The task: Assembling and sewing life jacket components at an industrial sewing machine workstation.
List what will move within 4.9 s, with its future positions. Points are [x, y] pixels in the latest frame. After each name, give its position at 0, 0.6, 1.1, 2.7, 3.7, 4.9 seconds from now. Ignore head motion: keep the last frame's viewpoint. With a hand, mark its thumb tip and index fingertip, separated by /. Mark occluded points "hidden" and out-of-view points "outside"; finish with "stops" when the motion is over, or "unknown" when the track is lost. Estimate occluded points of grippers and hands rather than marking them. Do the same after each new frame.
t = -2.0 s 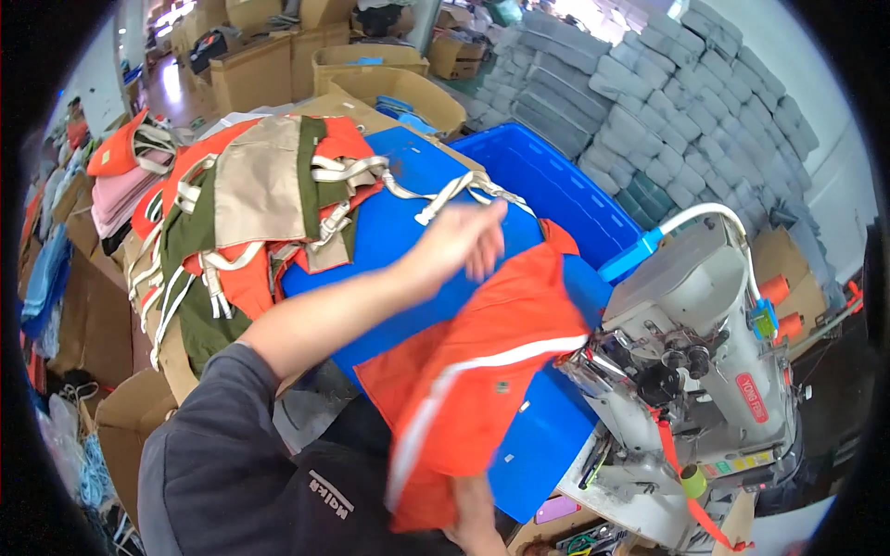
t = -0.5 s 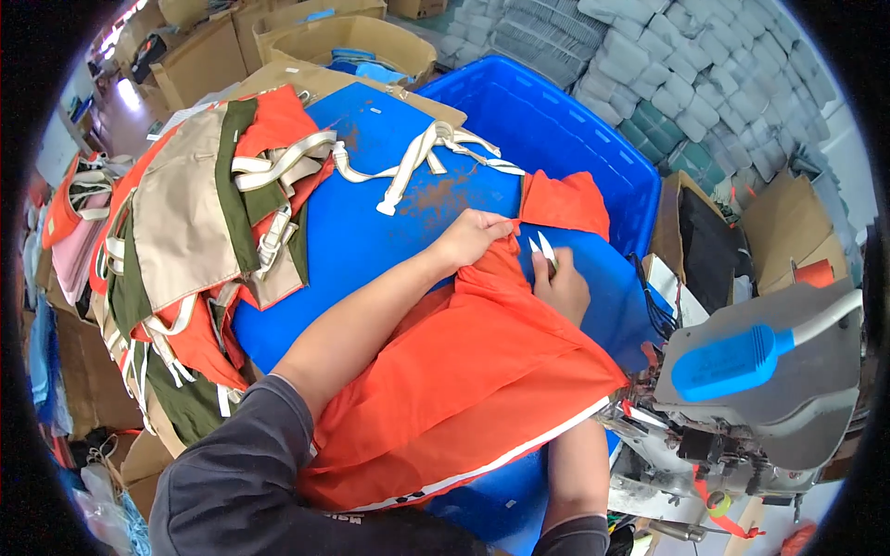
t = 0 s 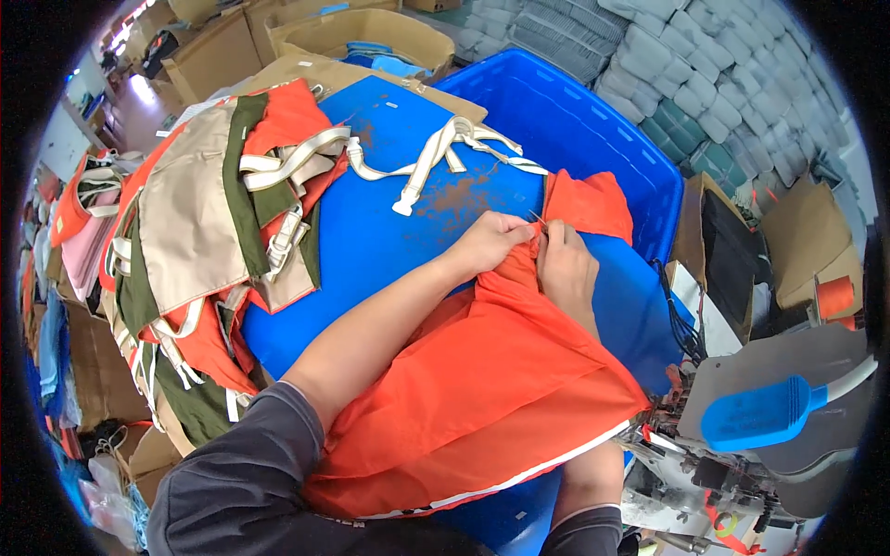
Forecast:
orange and olive life jacket panel: [480, 393] [483, 392] [484, 390] outside [516, 486] outside
thread snips: [542, 229] [543, 228] [572, 249] [639, 524] stops
left hand: [534, 230]/[539, 242] [534, 233]/[537, 243] [526, 225]/[528, 237] outside [499, 545]/[539, 526] [611, 530]/[637, 510]
right hand: [542, 235]/[553, 233] [551, 239]/[556, 234] [563, 248]/[587, 245] outside/[454, 517] [618, 487]/[637, 474] outside/[597, 549]

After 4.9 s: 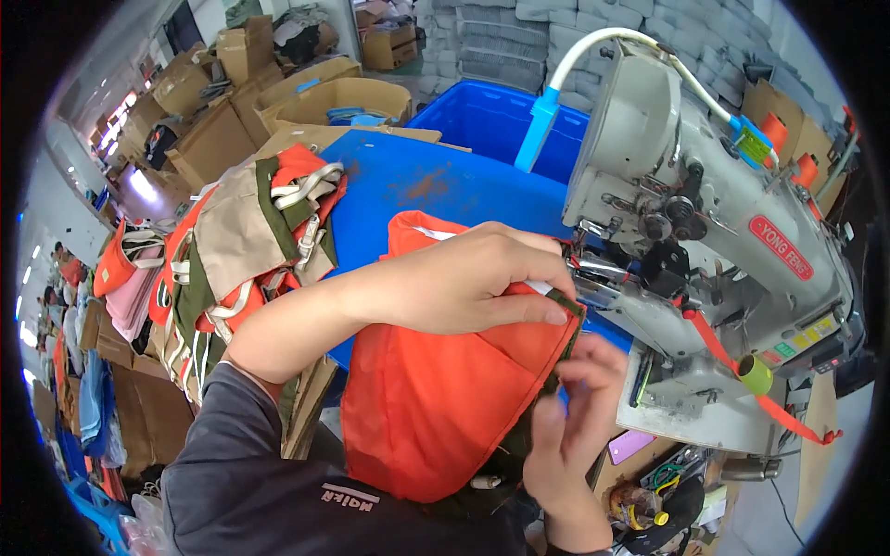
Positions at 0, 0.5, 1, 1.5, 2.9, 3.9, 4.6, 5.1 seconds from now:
orange and olive life jacket panel: [445, 373] [459, 368] [468, 377] [456, 377] [457, 383] [468, 363] [475, 361] [476, 357]
left hand: [556, 321]/[572, 298] [557, 292]/[559, 277] [550, 296]/[561, 280] [545, 329]/[569, 296] [558, 335]/[565, 316] [572, 296]/[571, 285] [580, 272]/[570, 275] [577, 267]/[566, 280]
right hand: [523, 391]/[571, 371] [506, 409]/[522, 398] [544, 393]/[553, 394] [555, 358]/[567, 364] [552, 347]/[563, 345] [575, 307]/[576, 308] [591, 285]/[585, 284] [592, 280]/[581, 279]

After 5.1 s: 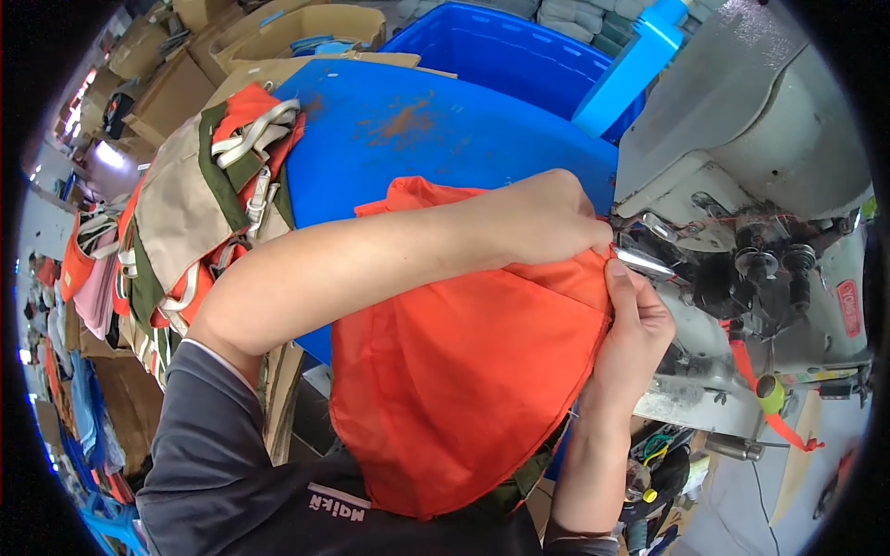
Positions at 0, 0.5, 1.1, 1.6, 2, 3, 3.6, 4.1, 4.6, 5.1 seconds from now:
orange and olive life jacket panel: [466, 354] [464, 354] [460, 347] [461, 347] [467, 367] [461, 324] [448, 301] [472, 314] [472, 314] [472, 304]
left hand: [600, 245]/[580, 253] [597, 241]/[579, 248] [599, 234]/[583, 241] [598, 233]/[589, 232] [584, 265]/[583, 208] [558, 355]/[594, 310] [574, 306]/[598, 281] [296, 272]/[288, 230] [414, 329]/[403, 271] [524, 375]/[567, 317]
right hand: [618, 264]/[604, 260] [618, 263]/[604, 261] [619, 261]/[605, 274] [837, 398]/[849, 392] [649, 329]/[652, 306] [576, 328]/[579, 294] [602, 305]/[597, 279] [528, 435]/[539, 397] [590, 404]/[605, 374] [562, 371]/[590, 349]

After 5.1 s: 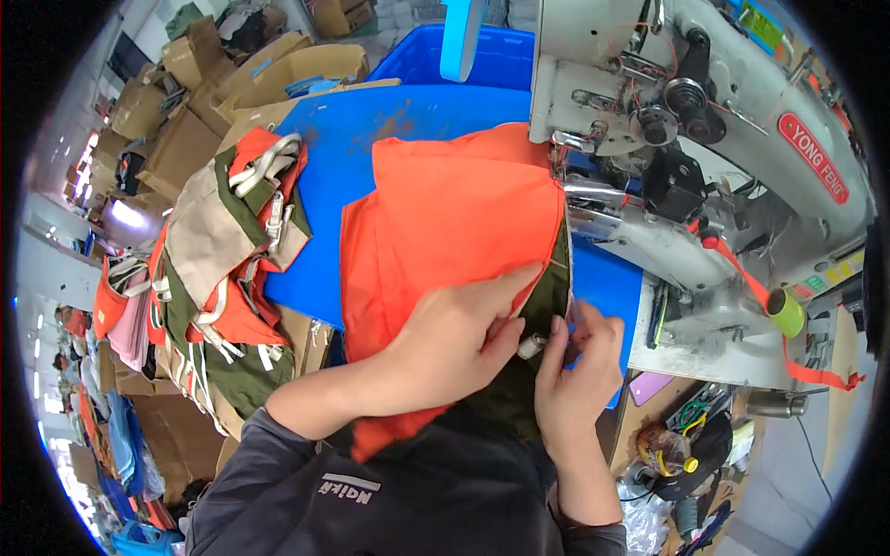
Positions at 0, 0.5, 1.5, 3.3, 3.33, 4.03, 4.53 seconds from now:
orange and olive life jacket panel: [452, 264] [451, 254] [444, 246] [442, 217] [439, 216] [455, 182] [466, 192]
left hand: [511, 325]/[537, 260] [501, 314]/[520, 266] [535, 298]/[555, 249] [528, 257]/[542, 214] [520, 271]/[537, 217] [493, 255]/[532, 217] [482, 275]/[512, 230]
right hand: [555, 323]/[577, 296] [540, 329]/[559, 287] [547, 306]/[550, 261] [557, 243]/[557, 210] [558, 244]/[560, 211] [542, 273]/[548, 225] [492, 269]/[533, 221]

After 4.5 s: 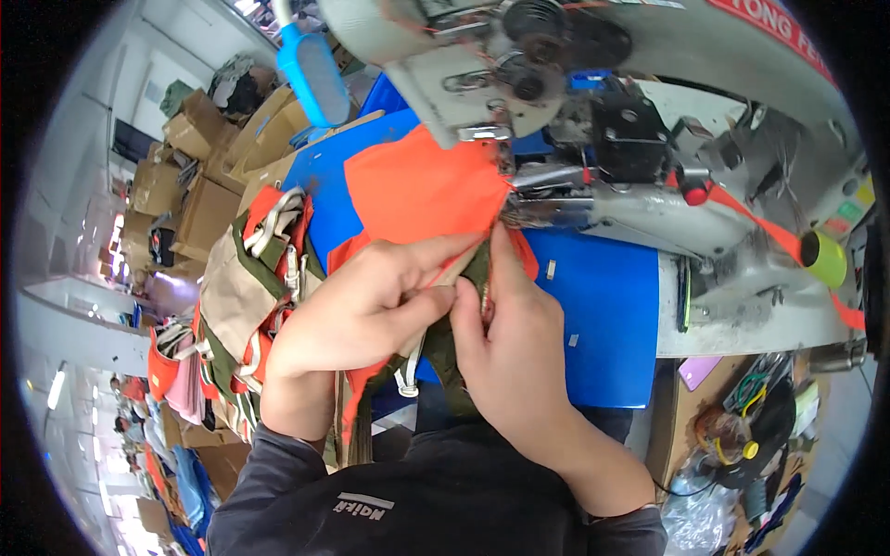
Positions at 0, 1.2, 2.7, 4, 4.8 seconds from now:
orange and olive life jacket panel: [424, 215] [423, 244] [419, 240] [424, 245] [420, 223]
left hand: [449, 297]/[478, 242] [535, 279]/[533, 220] [538, 258]/[540, 212] [506, 355]/[526, 292] [509, 308]/[529, 261]
right hand: [465, 287]/[504, 226] [542, 248]/[536, 217] [542, 248]/[531, 226] [540, 329]/[527, 294] [539, 296]/[532, 260]

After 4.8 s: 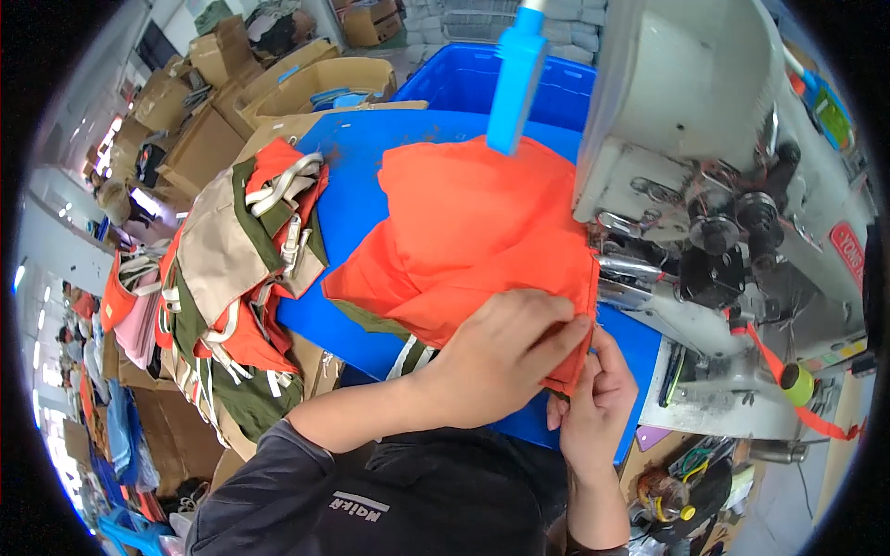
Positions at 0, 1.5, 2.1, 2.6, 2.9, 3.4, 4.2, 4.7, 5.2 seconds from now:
orange and olive life jacket panel: [480, 250] [474, 247] [469, 228] [472, 215] [510, 256] [505, 252] [476, 234] [460, 220] [460, 220]
left hand: [547, 359]/[583, 325] [543, 353]/[571, 315] [561, 331]/[584, 298] [542, 249]/[549, 241] [611, 188]/[619, 181] [603, 180]/[611, 155] [554, 317]/[576, 299] [559, 310]/[580, 292] [572, 313]/[589, 290]
right hand: [574, 354]/[573, 318] [587, 332]/[578, 296] [599, 306]/[583, 288] [589, 316]/[593, 294] [620, 305]/[591, 312] [595, 294]/[577, 320] [577, 313]/[571, 324] [592, 299]/[583, 310] [615, 293]/[589, 301]

